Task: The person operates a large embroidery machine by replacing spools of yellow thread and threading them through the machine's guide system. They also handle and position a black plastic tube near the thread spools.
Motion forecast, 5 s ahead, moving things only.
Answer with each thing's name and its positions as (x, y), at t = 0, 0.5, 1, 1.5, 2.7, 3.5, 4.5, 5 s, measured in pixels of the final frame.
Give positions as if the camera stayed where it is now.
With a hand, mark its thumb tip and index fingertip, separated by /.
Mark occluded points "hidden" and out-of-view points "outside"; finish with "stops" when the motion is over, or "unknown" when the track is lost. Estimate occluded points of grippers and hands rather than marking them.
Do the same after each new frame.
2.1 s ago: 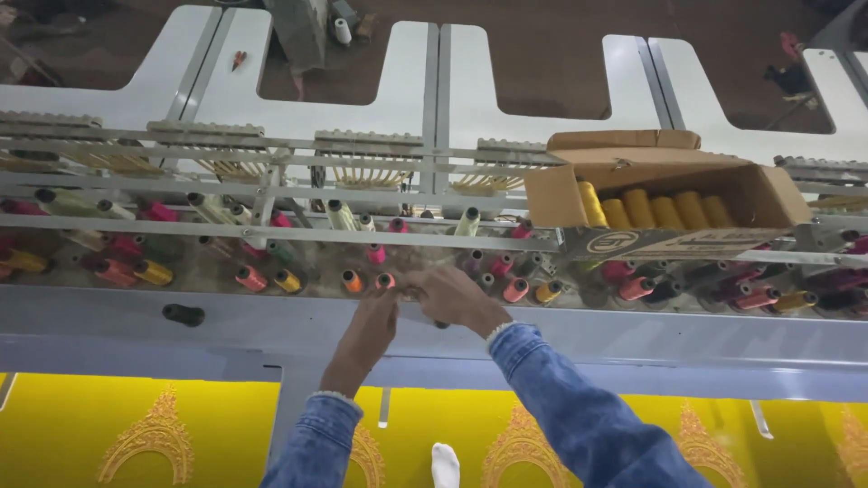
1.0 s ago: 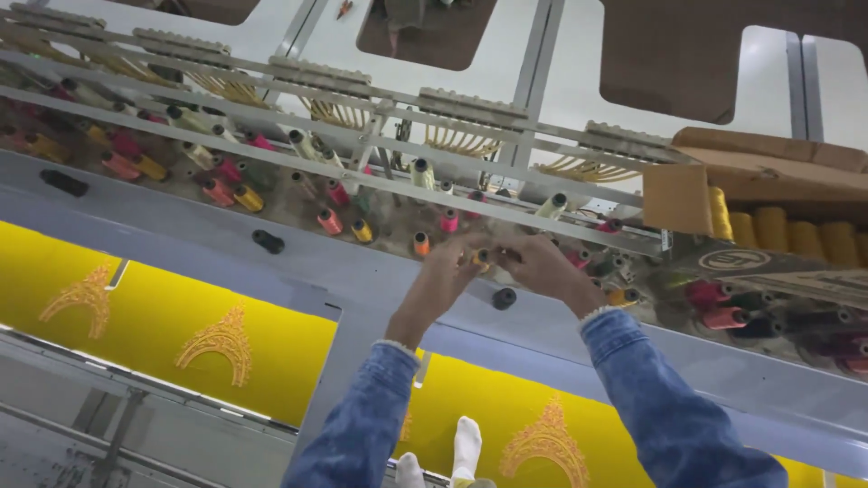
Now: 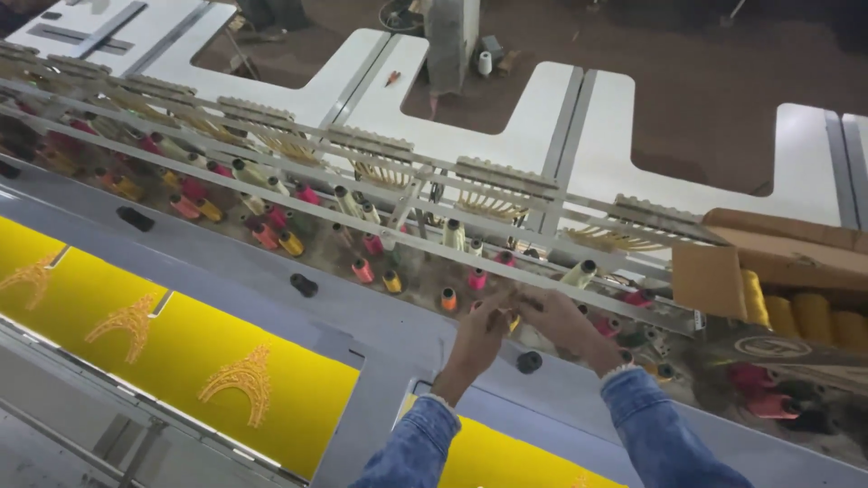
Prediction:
left hand: (503, 316)/(510, 294) (458, 321)/(457, 320) (497, 318)/(507, 318) (505, 314)/(513, 285) (498, 317)/(498, 303) (481, 315)/(481, 312) (424, 333)/(423, 334) (495, 315)/(501, 311)

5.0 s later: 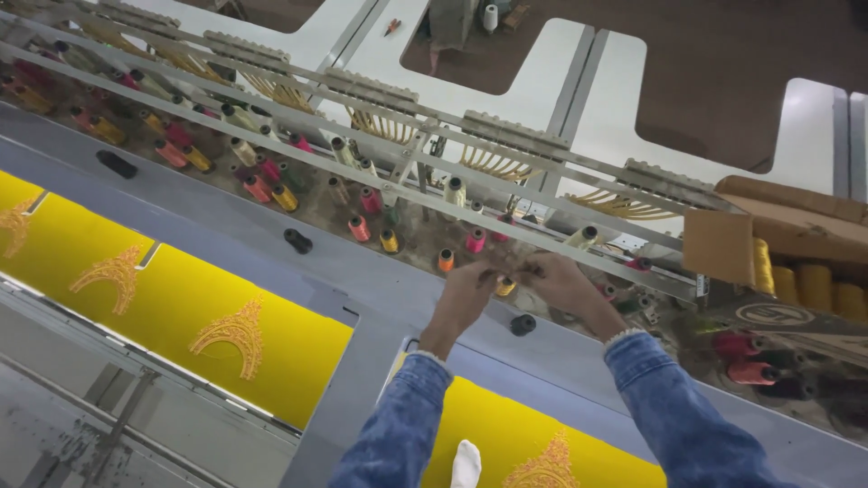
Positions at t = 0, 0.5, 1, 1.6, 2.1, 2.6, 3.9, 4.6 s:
left hand: (498, 275)/(504, 272) (484, 273)/(487, 274) (463, 282)/(465, 285) (446, 321)/(439, 316) (497, 290)/(498, 284) (447, 323)/(449, 319) (479, 304)/(484, 304) (470, 296)/(476, 299)
right hand: (517, 274)/(514, 273) (513, 277)/(512, 277) (515, 275)/(515, 274) (516, 278)/(516, 274) (524, 277)/(520, 275) (531, 276)/(523, 270) (533, 301)/(527, 291) (527, 301)/(526, 288)

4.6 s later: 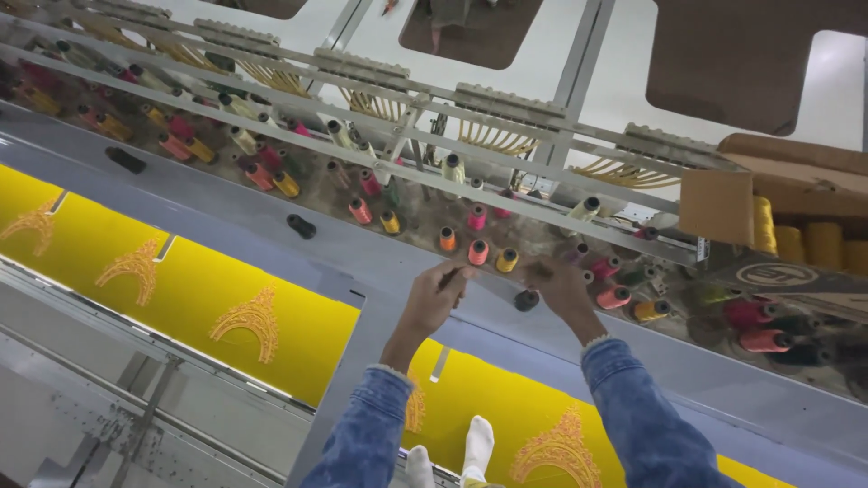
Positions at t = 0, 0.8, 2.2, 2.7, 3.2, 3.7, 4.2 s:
open cardboard box of yellow spools: (800, 233) (800, 233) (800, 233) (768, 230) outside outside outside
yellow thread spool: (764, 225) (764, 225) (764, 225) (736, 223) outside outside outside
left hand: (467, 271)/(474, 274) (443, 269)/(451, 278) (557, 313)/(557, 300) (697, 219)/(670, 201) (816, 238)/(793, 244) outside outside
right hand: (530, 276)/(529, 263) (550, 263)/(547, 263) (670, 419)/(671, 401) outside outside outside outside

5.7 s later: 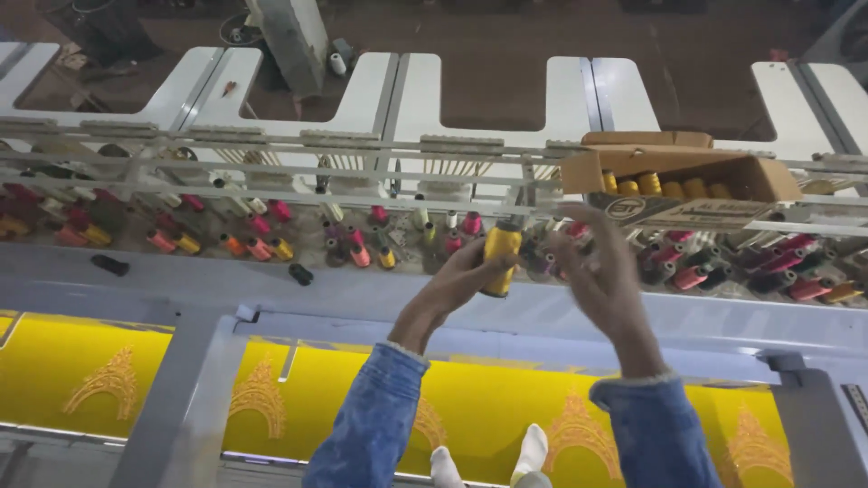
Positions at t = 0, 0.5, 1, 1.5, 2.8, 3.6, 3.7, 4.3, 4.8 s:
yellow thread spool: (500, 260) (437, 300) (416, 290) (451, 309) (433, 284) (466, 253) (473, 255) (485, 261) (485, 261)
black spool tube: hidden (479, 257) (479, 257) (479, 257) (479, 257) (508, 259) (517, 267) (512, 323) (510, 368)
left hand: (514, 257)/(511, 249) (460, 287)/(469, 283) (406, 281)/(424, 281) (449, 327)/(453, 309) (426, 289)/(434, 301) (474, 265)/(458, 254) (481, 265)/(464, 255) (466, 319)/(476, 321) (494, 333)/(509, 337)
right hand: (547, 240)/(553, 214) (495, 301)/(488, 299) (444, 376)/(437, 371) (472, 351)/(466, 357) (494, 313)/(484, 305) (506, 271)/(520, 256) (516, 279)/(533, 267) (507, 320)/(503, 315) (504, 369)/(495, 369)

